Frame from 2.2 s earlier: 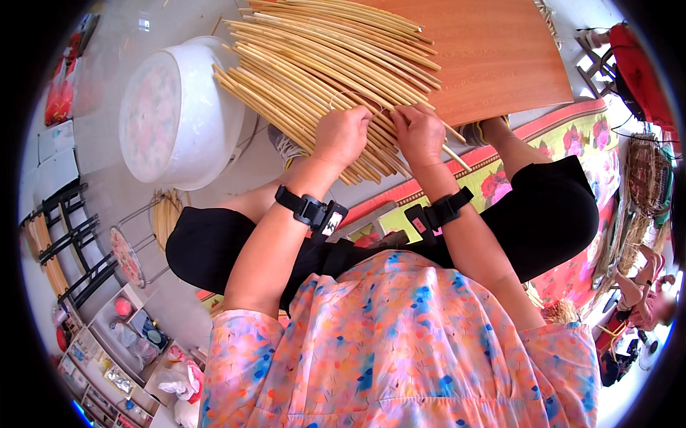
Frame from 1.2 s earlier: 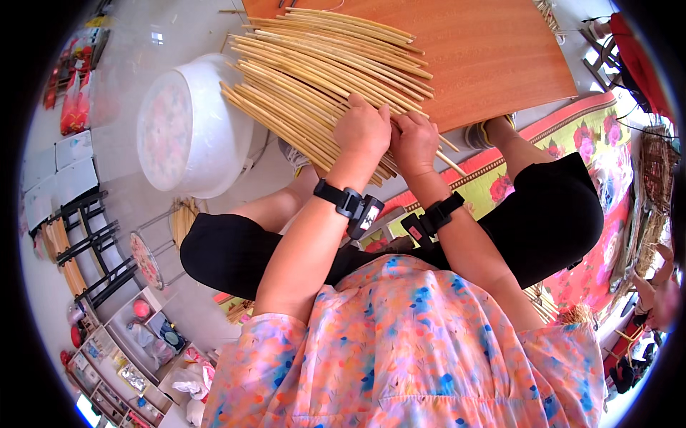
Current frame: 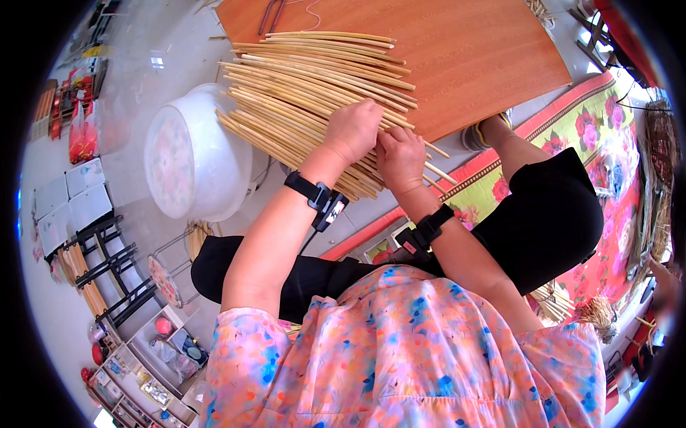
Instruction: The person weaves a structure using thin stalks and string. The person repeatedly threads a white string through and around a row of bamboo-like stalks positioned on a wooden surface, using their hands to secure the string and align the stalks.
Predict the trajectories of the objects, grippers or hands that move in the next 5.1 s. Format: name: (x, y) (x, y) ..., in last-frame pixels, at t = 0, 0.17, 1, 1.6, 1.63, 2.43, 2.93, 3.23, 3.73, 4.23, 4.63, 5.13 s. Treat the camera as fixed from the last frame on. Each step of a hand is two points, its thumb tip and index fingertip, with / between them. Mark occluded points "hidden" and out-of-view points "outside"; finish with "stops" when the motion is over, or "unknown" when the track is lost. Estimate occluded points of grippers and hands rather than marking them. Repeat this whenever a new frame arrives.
row of bamboo-like stalks: (309, 126) (307, 131) (312, 138) (310, 142) (310, 142) (307, 139) (306, 141) (307, 142) (307, 141) (304, 142) (305, 139) (305, 135)
white string: hidden hidden (305, 113) (336, 133) (338, 132) (356, 129) (353, 130) (353, 130) (353, 130) (357, 128) hidden hidden
long metal needle: hidden hidden (235, 75) (302, 107) (304, 105) (363, 136) (364, 139) (364, 141) (364, 139) (371, 138) hidden hidden
left hand: (376, 115)/(374, 117) (394, 79)/(390, 81) (252, 81)/(261, 85) (310, 124)/(311, 121) (313, 123)/(314, 121) (354, 146)/(358, 141) (354, 150)/(357, 144) (353, 150)/(356, 144) (354, 148)/(356, 144) (363, 139)/(364, 135) (370, 122)/(344, 128) (359, 120)/(342, 117)
right hand: (378, 140)/(378, 137) (374, 144)/(374, 140) (384, 139)/(386, 134) (376, 147)/(384, 149) (374, 148)/(383, 150) (384, 139)/(394, 135) (381, 135)/(387, 135) (381, 134)/(387, 138) (381, 133)/(386, 137) (379, 138)/(382, 135) (377, 136)/(380, 135) (372, 140)/(377, 141)

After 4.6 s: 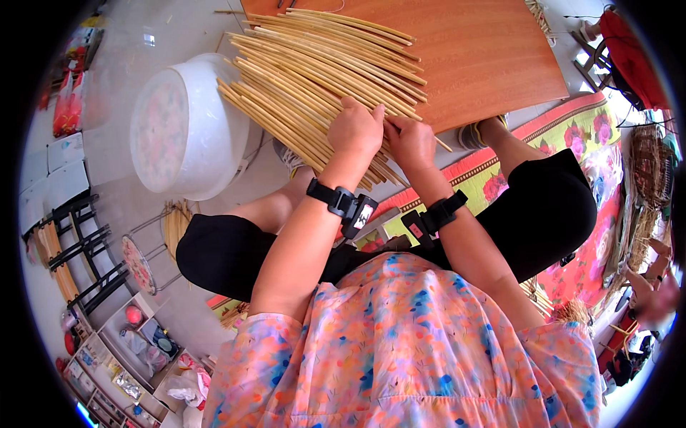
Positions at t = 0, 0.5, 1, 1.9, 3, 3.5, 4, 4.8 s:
white string: hidden hidden hidden (352, 94) (370, 114) stops
long metal needle: hidden hidden hidden (289, 10) (371, 114) stops
left hand: (379, 107)/(351, 111) (369, 104)/(352, 100) (382, 107)/(377, 109) (295, 21)/(305, 30) (359, 125)/(363, 119) (360, 126)/(365, 120) (362, 127)/(366, 120) (364, 121)/(363, 123)

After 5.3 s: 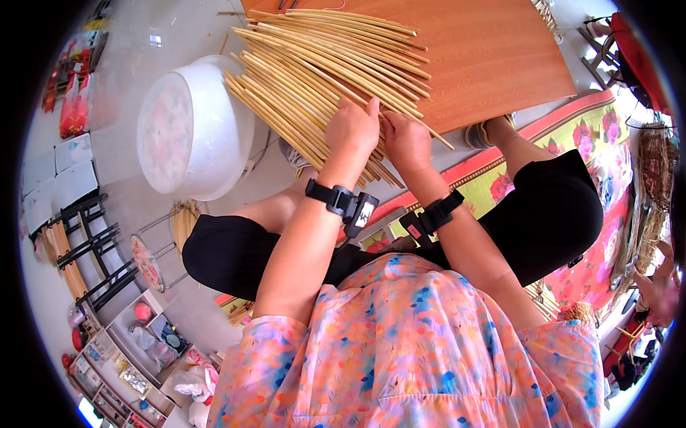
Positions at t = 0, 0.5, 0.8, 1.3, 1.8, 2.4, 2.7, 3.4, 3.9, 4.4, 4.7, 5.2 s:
white string: hidden hidden hidden hidden hidden (367, 69) (340, 90) (372, 98) stops
long metal needle: hidden hidden hidden hidden hidden outside (334, 26) (362, 95) (380, 110) stops
left hand: (374, 102)/(348, 113) (371, 101)/(354, 97) (381, 107)/(373, 103) (389, 94)/(384, 94) (412, 68)/(406, 69) outside/(331, 5) (284, 78)/(286, 78) (361, 106)/(361, 111) (372, 123)/(375, 113) stops
right hand: (384, 117)/(385, 115) (386, 122)/(386, 122) (381, 116)/(382, 118) (390, 114)/(389, 116) (386, 113)/(387, 116) (395, 125)/(396, 123) (404, 111)/(406, 109) (404, 110)/(408, 109) (393, 110)/(401, 108) stops

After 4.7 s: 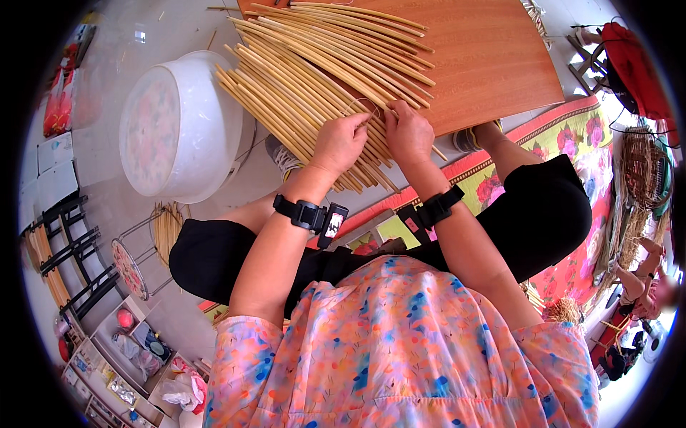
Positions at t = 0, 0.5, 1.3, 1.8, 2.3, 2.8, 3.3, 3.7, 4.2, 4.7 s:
white string: (363, 101) (363, 101) (363, 100) (360, 99) (361, 98) hidden hidden hidden (381, 95) (383, 73)
long metal needle: (374, 111) (375, 111) (375, 111) (372, 111) (373, 109) hidden hidden hidden (394, 28) outside
left hand: (364, 127)/(369, 114) (363, 126)/(368, 114) (365, 125)/(367, 115) (364, 121)/(362, 120) (367, 119)/(366, 119) (375, 96)/(352, 107) (367, 96)/(348, 98) (379, 103)/(373, 101) (395, 43)/(396, 51) (387, 1)/(392, 12)
right hand: (388, 112)/(393, 108) (387, 112)/(393, 107) (387, 111)/(391, 107) (386, 111)/(388, 105) (386, 112)/(388, 106) (383, 116)/(383, 110) (382, 116)/(381, 110) (382, 117)/(382, 112) (376, 122)/(377, 118) (376, 125)/(374, 117)

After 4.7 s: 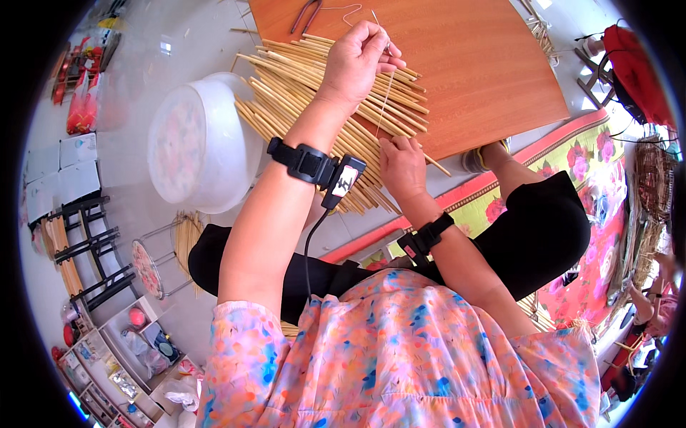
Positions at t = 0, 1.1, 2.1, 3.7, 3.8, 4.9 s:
white string: (385, 102) (375, 136) (379, 133) hidden hidden hidden
long metal needle: (376, 20) (356, 119) (380, 132) (386, 119) (386, 118) hidden
left hand: (385, 33)/(390, 43) (357, 132)/(359, 132) (371, 144)/(373, 139) (377, 125)/(375, 128) (377, 125)/(374, 129) (380, 117)/(373, 116)
right hand: (385, 149)/(383, 141) (392, 138)/(399, 134) (395, 128)/(398, 127) (387, 130)/(390, 129) stops

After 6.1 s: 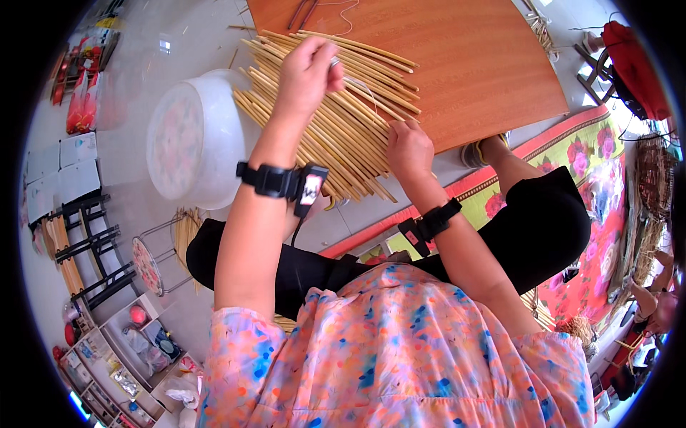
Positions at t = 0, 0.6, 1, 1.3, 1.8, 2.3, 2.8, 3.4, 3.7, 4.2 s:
white string: (367, 94) (340, 127) (347, 129) (352, 131) (375, 126) (376, 127) hidden hidden hidden hidden
long metal needle: hidden (303, 102) (305, 85) (312, 89) (376, 123) stops
left hand: (337, 46)/(342, 55) (298, 99)/(306, 106) (313, 97)/(320, 104) (320, 103)/(326, 109) (366, 136)/(368, 128) (367, 138)/(370, 131) (372, 136)/(371, 133) (374, 131)/(371, 130) (374, 129)/(373, 128) (370, 132)/(367, 134)

